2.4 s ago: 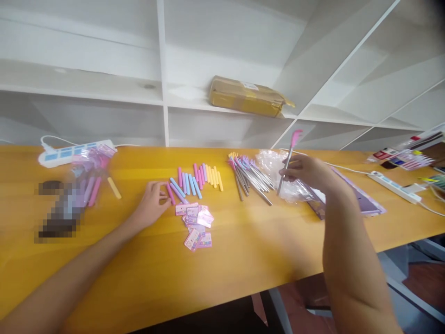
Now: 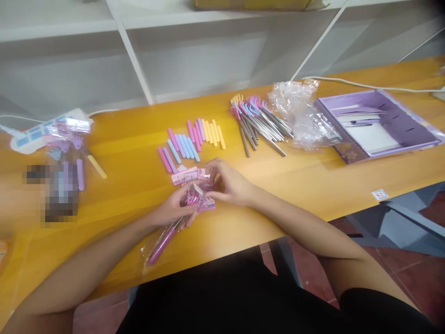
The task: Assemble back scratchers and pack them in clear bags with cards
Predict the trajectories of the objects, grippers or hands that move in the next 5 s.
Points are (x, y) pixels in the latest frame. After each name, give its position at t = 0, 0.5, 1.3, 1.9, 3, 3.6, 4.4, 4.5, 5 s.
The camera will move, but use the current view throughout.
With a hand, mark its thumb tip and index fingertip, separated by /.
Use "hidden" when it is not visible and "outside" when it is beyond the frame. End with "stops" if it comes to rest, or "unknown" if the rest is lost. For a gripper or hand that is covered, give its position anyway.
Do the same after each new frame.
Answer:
pink back scratcher with metal shaft: (177, 223) (173, 218) (165, 227) (176, 226) (197, 203) (211, 215) (218, 236) (213, 242) (216, 245)
pink handle sleeve: (161, 246) (156, 238) (146, 242) (157, 247) (178, 221) (202, 218) (198, 224) (198, 224) (194, 229)
clear plastic bag: (175, 224) (171, 219) (166, 227) (171, 231) hidden hidden hidden hidden hidden
small pink printed card: (202, 177) (201, 175) (232, 144) hidden hidden hidden hidden hidden hidden
left hand: (202, 209)/(203, 182) (199, 205)/(200, 203) (198, 218)/(206, 206) (202, 216)/(204, 209) (198, 211)/(206, 212) (201, 218)/(199, 220) (194, 205)/(194, 218) (196, 207)/(195, 219) (191, 206)/(186, 215)
right hand: (205, 191)/(203, 171) (206, 178)/(206, 164) (236, 140)/(236, 151) (205, 192)/(213, 200) unknown

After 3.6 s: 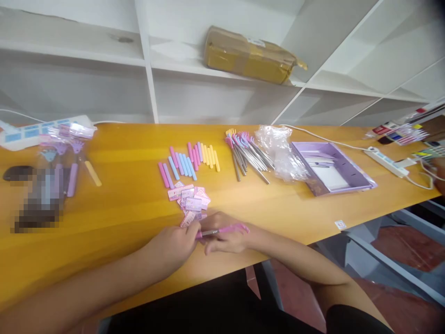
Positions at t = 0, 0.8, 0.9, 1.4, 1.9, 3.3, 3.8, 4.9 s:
pink back scratcher with metal shaft: (207, 233) (216, 253) (210, 260) (213, 263) (318, 172) hidden hidden hidden
pink handle sleeve: (197, 236) (194, 241) (194, 242) (192, 246) (148, 170) (153, 167) stops
purple back scratcher with metal shaft: (76, 159) (76, 159) (76, 159) (76, 159) (76, 159) (113, 180) (169, 232) (167, 229)
purple handle sleeve: (72, 180) (72, 180) (72, 180) (72, 180) (72, 180) (105, 213) (146, 256) (142, 249)
clear plastic bag: hidden hidden hidden hidden (80, 161) (106, 186) (174, 228) (172, 224)
small pink printed card: hidden hidden hidden hidden hidden (112, 123) (206, 191) (205, 190)
left hand: (196, 235)/(194, 238) (193, 221)/(191, 235) (194, 223)/(191, 236) (190, 222)/(183, 231) (151, 175)/(140, 160) (123, 172)/(128, 170) (184, 234)/(193, 195) (180, 232)/(191, 197)
right hand: (201, 251)/(203, 246) (193, 240)/(206, 254) (192, 249)/(202, 256) (198, 250)/(206, 259) (306, 168)/(311, 185) (253, 155)/(252, 154) (207, 194)/(207, 184) (218, 189)/(209, 191)

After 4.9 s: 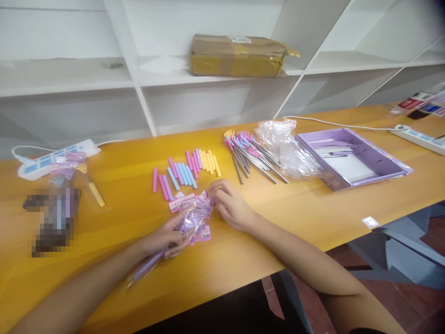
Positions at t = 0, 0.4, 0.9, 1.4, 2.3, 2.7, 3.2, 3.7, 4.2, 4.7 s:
purple back scratcher with metal shaft: (171, 243) (171, 249) (171, 249) (195, 234) (194, 223) (205, 232) (214, 262) (225, 259) (210, 246) (215, 256)
purple handle sleeve: (148, 265) (148, 266) (149, 269) (175, 253) (182, 240) (192, 243) (194, 246) (196, 248) (194, 250) (192, 252)
clear plastic bag: (173, 239) (171, 248) (172, 246) (212, 214) hidden hidden hidden hidden hidden hidden
small pink printed card: (204, 199) (217, 188) hidden hidden hidden hidden hidden hidden hidden hidden
left hand: (182, 246)/(193, 207) (179, 251)/(199, 214) (187, 249)/(197, 245) (190, 254)/(200, 255) (188, 233)/(190, 247) (201, 251)/(203, 249) (193, 245)/(201, 245) (190, 240)/(194, 243) (183, 242)/(190, 244) (181, 242)/(182, 252)
right hand: (217, 198)/(207, 201) (218, 187)/(220, 191) (203, 222)/(198, 210) (249, 176)/(244, 192) unknown

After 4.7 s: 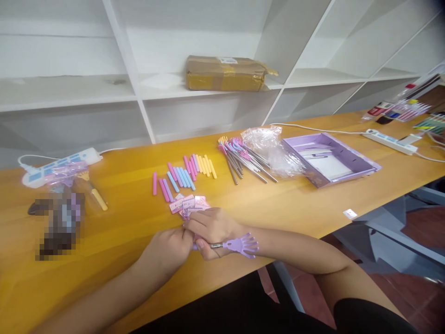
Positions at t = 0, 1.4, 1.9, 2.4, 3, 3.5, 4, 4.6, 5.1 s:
purple back scratcher with metal shaft: (215, 246) (236, 260) (224, 232) (230, 234) (242, 241) (249, 243) (259, 227) (276, 196) (336, 124)
purple handle sleeve: (194, 247) (201, 254) (195, 237) (199, 238) (201, 243) (204, 244) (194, 226) (160, 200) (139, 183)
left hand: (183, 237)/(185, 247) (187, 236)/(189, 249) (178, 226)/(182, 238) (179, 230)/(184, 240) (178, 235)/(185, 244) (179, 237)/(185, 244) (172, 223)/(177, 231) (151, 207)/(163, 209) (141, 191)/(136, 188)
right hand: (195, 242)/(191, 233) (217, 251)/(234, 258) (201, 226)/(220, 245) (207, 230)/(227, 247) (219, 234)/(240, 254) (228, 236)/(250, 259) (240, 225)/(262, 242) (272, 186)/(293, 202) (311, 129)/(313, 136)

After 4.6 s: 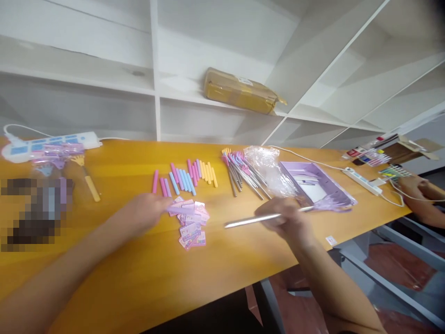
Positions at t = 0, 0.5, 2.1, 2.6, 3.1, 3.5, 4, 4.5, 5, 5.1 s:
purple back scratcher with metal shaft: (285, 214) (339, 158) hidden hidden hidden hidden hidden hidden hidden hidden
purple handle sleeve: (160, 199) (139, 178) (154, 181) stops
yellow back scratcher with yellow handle: (87, 176) (87, 176) (87, 176) (117, 203) (162, 244) (191, 261) (178, 276) (174, 274) stops
clear plastic bag: (87, 178) (87, 178) (87, 178) (118, 204) (163, 241) (190, 255) (179, 266) stops
small pink printed card: hidden hidden hidden hidden (204, 193) (196, 203) (194, 213) (196, 217) (196, 212) (197, 213)
left hand: (151, 205)/(162, 209) (140, 186)/(134, 183) (74, 162)/(65, 169) unknown
right hand: (285, 204)/(298, 222) (317, 158)/(317, 165) (236, 191)/(241, 196) (235, 190)/(239, 195) (205, 210)/(209, 194) (203, 213)/(207, 209) (201, 211)/(199, 202) (204, 220)/(198, 211) (209, 211)/(204, 209) (208, 211)/(205, 209)

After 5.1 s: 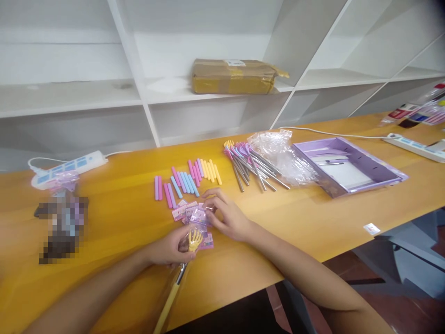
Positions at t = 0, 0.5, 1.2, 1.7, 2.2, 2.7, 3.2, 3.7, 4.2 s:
yellow back scratcher with yellow handle: (177, 281) (174, 284) (180, 270) (181, 248) (189, 238) (193, 247) (191, 250) (203, 253) (198, 257)
clear plastic bag: (179, 273) (176, 272) (194, 220) (219, 173) hidden hidden hidden hidden hidden
small pink printed card: (198, 215) (228, 180) hidden hidden hidden hidden hidden hidden hidden
left hand: (197, 255)/(204, 237) (194, 262)/(206, 254) (175, 275)/(192, 284) (181, 270)/(190, 269) (191, 240)/(201, 241) (186, 237)/(190, 211) (189, 240)/(199, 224) (189, 236)/(194, 226) (184, 231)/(180, 242)
right hand: (208, 213)/(205, 211) (230, 179)/(230, 184) (204, 197)/(201, 217) (228, 176)/(229, 179) unknown

